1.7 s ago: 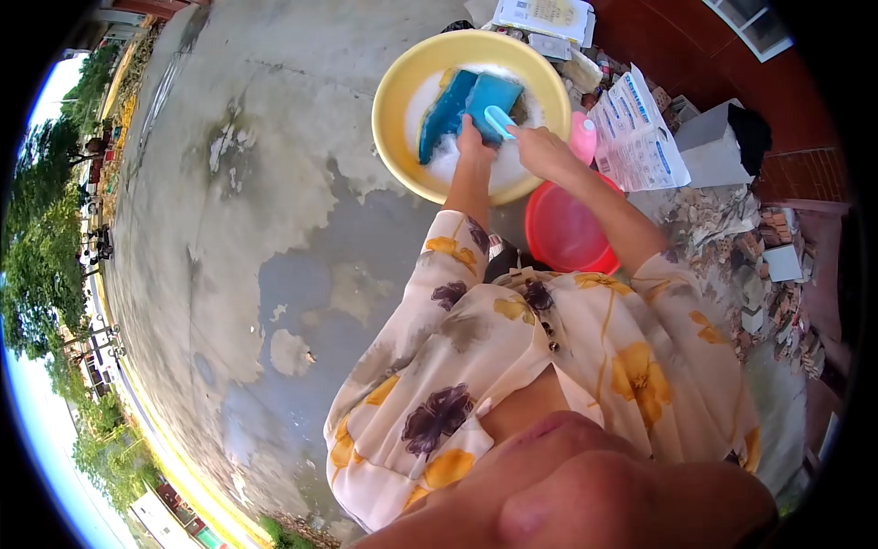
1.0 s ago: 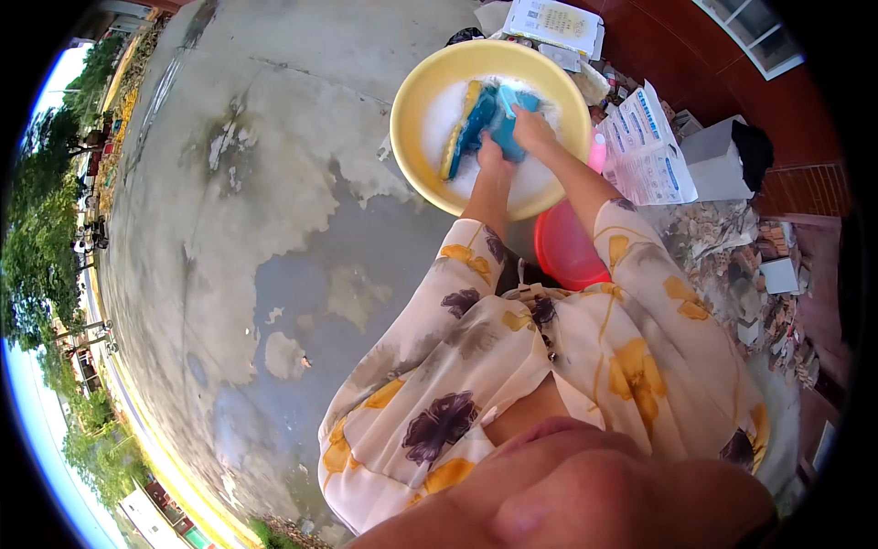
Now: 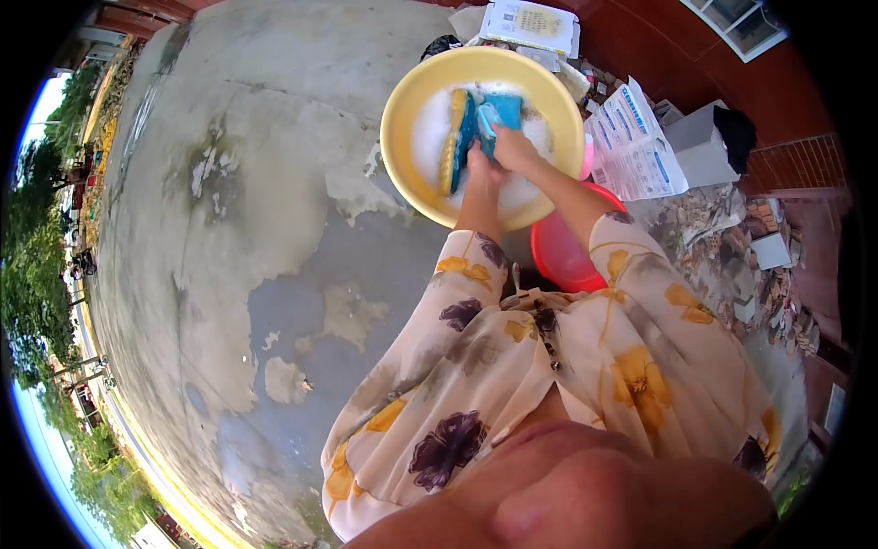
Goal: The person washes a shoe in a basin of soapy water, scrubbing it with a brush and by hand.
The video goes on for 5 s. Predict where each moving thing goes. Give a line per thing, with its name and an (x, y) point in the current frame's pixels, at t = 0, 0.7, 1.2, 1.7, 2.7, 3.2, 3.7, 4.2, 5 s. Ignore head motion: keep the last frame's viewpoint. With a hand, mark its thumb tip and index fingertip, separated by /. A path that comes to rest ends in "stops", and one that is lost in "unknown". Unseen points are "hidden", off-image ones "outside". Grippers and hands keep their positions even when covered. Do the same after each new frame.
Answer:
light blue scrub brush: (490, 125) (486, 112) (482, 108) (482, 106) (477, 111) (479, 111) (478, 110) (477, 111) (488, 149)
left hand: (476, 134)/(494, 126) (473, 135)/(492, 128) (471, 134)/(488, 126) (474, 134)/(489, 128) (466, 137)/(479, 134) stops
right hand: (498, 136)/(490, 121) (494, 129)/(487, 112) (493, 127)/(486, 108) (495, 122)/(487, 105) (485, 127)/(477, 113) (486, 122)/(478, 109) (487, 124)/(479, 109) (485, 127)/(478, 112) (496, 156)/(486, 142)

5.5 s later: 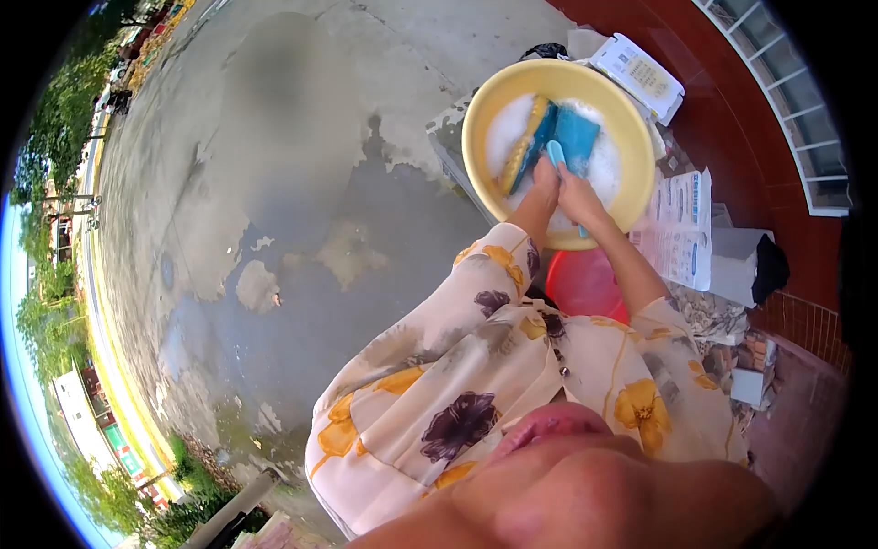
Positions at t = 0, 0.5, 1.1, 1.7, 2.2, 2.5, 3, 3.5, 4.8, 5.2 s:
light blue scrub brush: (557, 158) (558, 159) (557, 149) (560, 124) (560, 125) (559, 162) (561, 159) (559, 155) (592, 167) (552, 149)
left hand: (541, 143)/(558, 144) (545, 141)/(560, 145) (540, 140)/(553, 142) (540, 141)/(553, 143) (536, 145)/(547, 148) (539, 142)/(555, 146) (540, 142)/(555, 148) (542, 140)/(552, 144) (537, 108)/(526, 107) (538, 122)/(530, 116)
right hand: (565, 176)/(562, 156) (564, 174)/(559, 155) (564, 163)/(558, 143) (564, 141)/(561, 124) (562, 138)/(559, 122) (566, 174)/(558, 157) (568, 177)/(563, 156) (563, 164)/(557, 146) (590, 164)/(585, 163) (556, 160)/(548, 143)

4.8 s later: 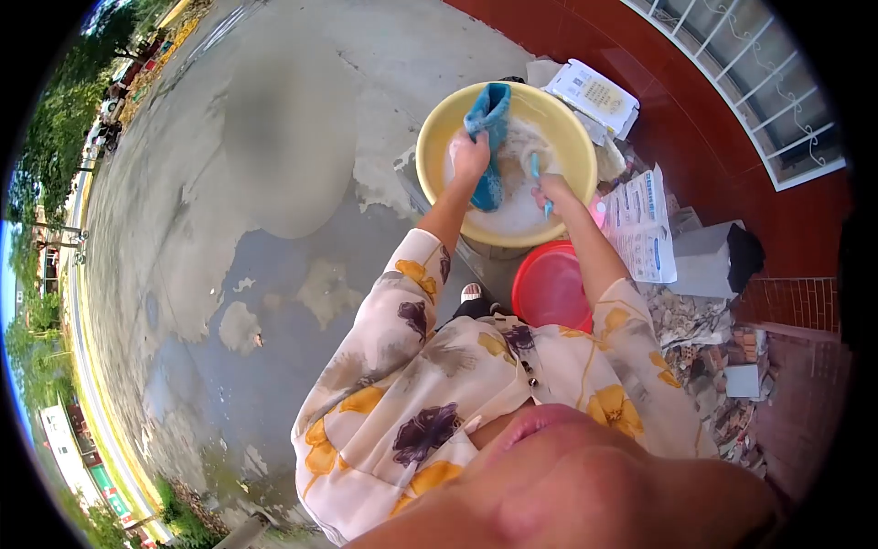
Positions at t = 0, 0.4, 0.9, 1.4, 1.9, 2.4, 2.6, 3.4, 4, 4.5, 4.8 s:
teal boot with yellow sole: (487, 141) (480, 147) (468, 154) (491, 152) (474, 165) (466, 167) (470, 170) (473, 170) (475, 164) stops
light blue scrub brush: (538, 176) (496, 162) (484, 162) (504, 147) (497, 159) (477, 157) (473, 134) (470, 133) (497, 160) (499, 167) (485, 146)
left hand: (478, 127)/(470, 129) (480, 139)/(474, 136) (463, 149)/(459, 144) (496, 131)/(462, 108) (466, 125)/(473, 129) (458, 125)/(468, 130) (455, 128)/(465, 132) (455, 136)/(465, 138) (455, 136)/(463, 138) (459, 143)/(465, 148) (457, 142)/(461, 148)
right hand: (535, 173)/(531, 173) (499, 171)/(493, 158) (492, 167)/(486, 155) (509, 164)/(505, 149) (499, 179)/(491, 165) (487, 161)/(479, 147) (486, 152)/(477, 140) (483, 146)/(475, 135) (512, 175)/(502, 167) (507, 167)/(495, 159) (503, 161)/(492, 153)

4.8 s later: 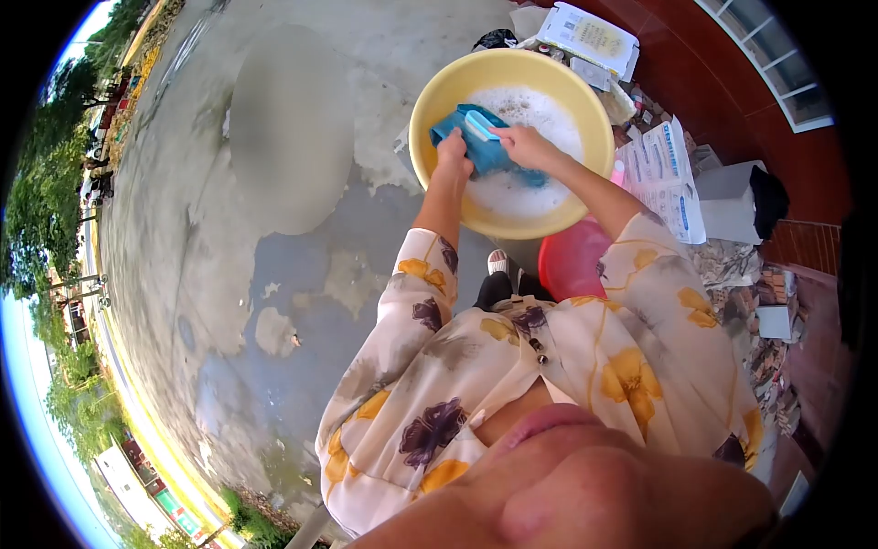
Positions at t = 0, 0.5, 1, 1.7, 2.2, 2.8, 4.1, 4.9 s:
light blue scrub brush: (486, 128) (496, 143) (514, 147) (517, 115) (486, 141) (498, 139) (548, 148) (481, 150)
left hand: (454, 125)/(459, 128) (457, 128)/(461, 132) (463, 128)/(463, 131) (451, 111)/(462, 115) (450, 121)/(459, 119) (455, 126)/(457, 126) (450, 110)/(461, 108) (448, 109)/(471, 104)
right hand: (508, 142)/(494, 135) (513, 151)/(499, 143) (523, 149)/(510, 141) (535, 132)/(523, 122) (505, 145)/(491, 135) (513, 145)/(502, 135) (564, 145)/(550, 137) (497, 152)/(483, 141)

